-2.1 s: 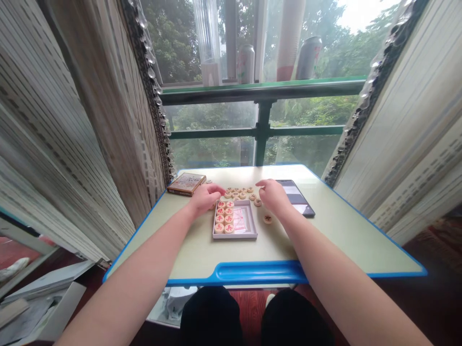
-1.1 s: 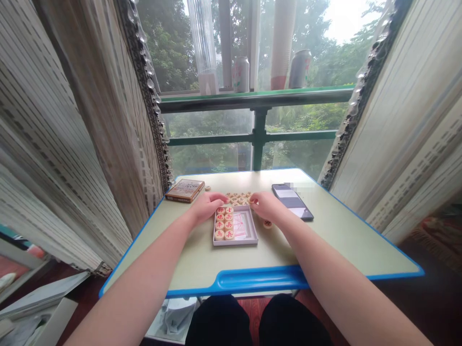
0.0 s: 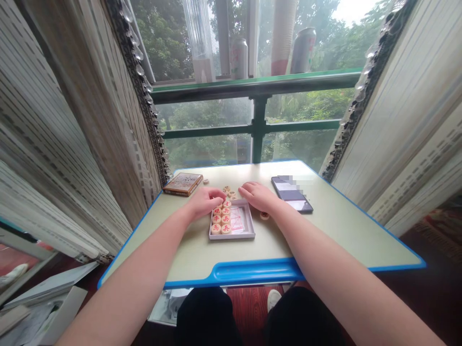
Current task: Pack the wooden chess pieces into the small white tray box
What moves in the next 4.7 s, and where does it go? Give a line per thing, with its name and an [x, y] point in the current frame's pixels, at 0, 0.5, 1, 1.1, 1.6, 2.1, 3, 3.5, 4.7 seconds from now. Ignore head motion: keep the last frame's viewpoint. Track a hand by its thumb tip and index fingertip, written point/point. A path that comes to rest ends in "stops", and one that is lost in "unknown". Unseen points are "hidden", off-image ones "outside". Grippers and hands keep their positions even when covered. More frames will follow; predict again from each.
round wooden chess piece: hidden hidden [240, 187] [239, 188] [239, 196] [235, 197] [231, 193] [207, 187] hidden
left hand: [221, 199]/[226, 198] [222, 200]/[227, 199] [222, 199]/[227, 198] [222, 199]/[227, 198] [222, 199]/[226, 197] [235, 201]/[237, 195] [230, 200]/[233, 191] [220, 187]/[218, 182] [218, 187]/[217, 185]
right hand: [239, 187]/[239, 190] [239, 189]/[237, 187] [242, 190]/[237, 184] [242, 194]/[237, 188] [240, 199]/[238, 197] [234, 191]/[240, 203] [234, 192]/[233, 194] [245, 199]/[245, 201] [243, 209]/[241, 206]

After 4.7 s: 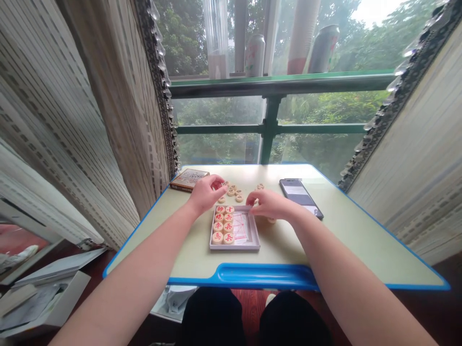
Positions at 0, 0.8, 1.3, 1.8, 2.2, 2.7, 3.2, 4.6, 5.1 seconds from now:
round wooden chess piece: hidden hidden hidden hidden hidden hidden hidden [236, 200] [242, 210]
round wooden chess piece: hidden hidden [240, 199] [240, 198] [242, 201] [246, 210] [248, 212] [242, 215] [241, 218]
left hand: [227, 187]/[225, 185] [229, 188]/[226, 187] [228, 189]/[226, 186] [231, 192]/[230, 189] [230, 192]/[228, 189] [229, 191]/[228, 189] [230, 193]/[229, 189] [239, 204]/[238, 198] [244, 216]/[240, 209]
right hand: [251, 212]/[248, 208] [234, 194]/[234, 202] [247, 196]/[241, 200] [241, 199]/[242, 195] [241, 200]/[241, 198] [247, 215]/[244, 212] [247, 216]/[247, 213] [243, 209]/[246, 210] [249, 211]/[246, 211]

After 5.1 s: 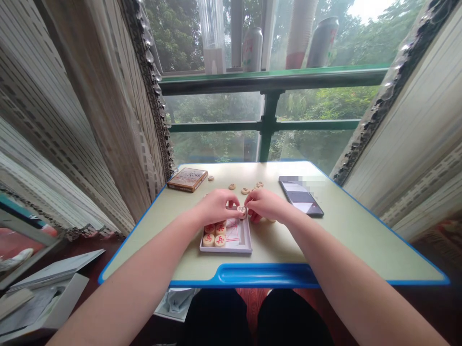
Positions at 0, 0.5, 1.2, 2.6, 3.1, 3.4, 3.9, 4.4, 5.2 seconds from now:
right hand: [248, 209]/[246, 209] [244, 214]/[244, 210] [242, 217]/[243, 211] [242, 217]/[243, 211] [242, 217]/[243, 211] [243, 216]/[243, 212] [243, 217]/[243, 211] [243, 204]/[241, 209] [246, 209]/[241, 210]

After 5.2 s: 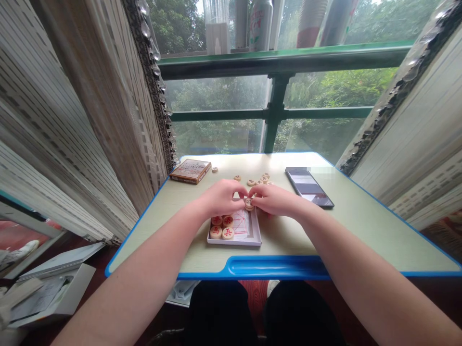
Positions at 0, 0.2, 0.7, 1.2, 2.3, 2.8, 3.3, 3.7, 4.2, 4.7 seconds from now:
round wooden chess piece: [215, 169] [215, 169] [215, 169] [215, 169] hidden [217, 182] [228, 188] [244, 181] [243, 178] [242, 187]
left hand: [244, 201]/[247, 199] [241, 197]/[245, 195] [228, 178]/[232, 178] [206, 158]/[212, 159] [211, 180]/[218, 177] [216, 191]/[226, 184] [226, 185]/[231, 186] [243, 183]/[243, 183] [246, 184]/[243, 178] [246, 192]/[242, 186]
right hand: [254, 201]/[248, 202] [254, 201]/[249, 203] [252, 180]/[248, 185] [249, 180]/[242, 178] [224, 176]/[222, 174] [250, 187]/[246, 186] [247, 191]/[244, 190] [246, 187]/[241, 179] [250, 181]/[243, 178] [254, 191]/[249, 194]

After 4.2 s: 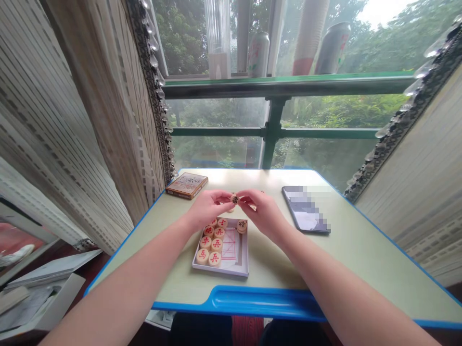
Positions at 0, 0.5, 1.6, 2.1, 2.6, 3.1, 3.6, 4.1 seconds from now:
round wooden chess piece: [235, 198] [234, 207] [237, 240] [239, 241] [242, 237] stops
left hand: [237, 204]/[236, 198] [237, 213]/[234, 206] [236, 240]/[232, 240] [240, 243]/[235, 240] [240, 239]/[236, 239] [241, 239]/[237, 238] [242, 240]/[238, 238] [235, 227]/[237, 230]
right hand: [242, 202]/[235, 198] [246, 212]/[241, 214] [250, 209]/[243, 212] [249, 209]/[242, 212] [248, 208]/[242, 211] [248, 208]/[242, 210] [249, 208]/[242, 209] [255, 202]/[248, 204]

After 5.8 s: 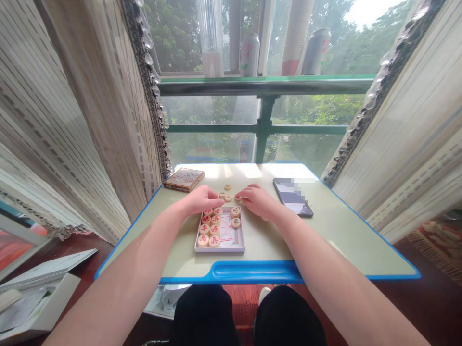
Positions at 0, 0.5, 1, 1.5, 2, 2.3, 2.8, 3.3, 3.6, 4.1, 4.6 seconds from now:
left hand: [226, 203]/[211, 209] [225, 201]/[220, 207] [220, 196]/[222, 191] [221, 197]/[225, 194] [222, 197]/[226, 195] [224, 198]/[226, 196] [224, 199]/[227, 197] [229, 206]/[235, 208] [228, 212]/[231, 218] [225, 210]/[231, 215] [221, 209]/[228, 213]
right hand: [244, 198]/[236, 198] [248, 194]/[241, 195] [261, 192]/[251, 189] [241, 200]/[236, 197] [239, 204]/[241, 200] [242, 202]/[237, 204] [233, 214]/[231, 212] [239, 198]/[240, 196] [239, 204]/[238, 201] [233, 224]/[232, 219] [236, 229]/[234, 223]

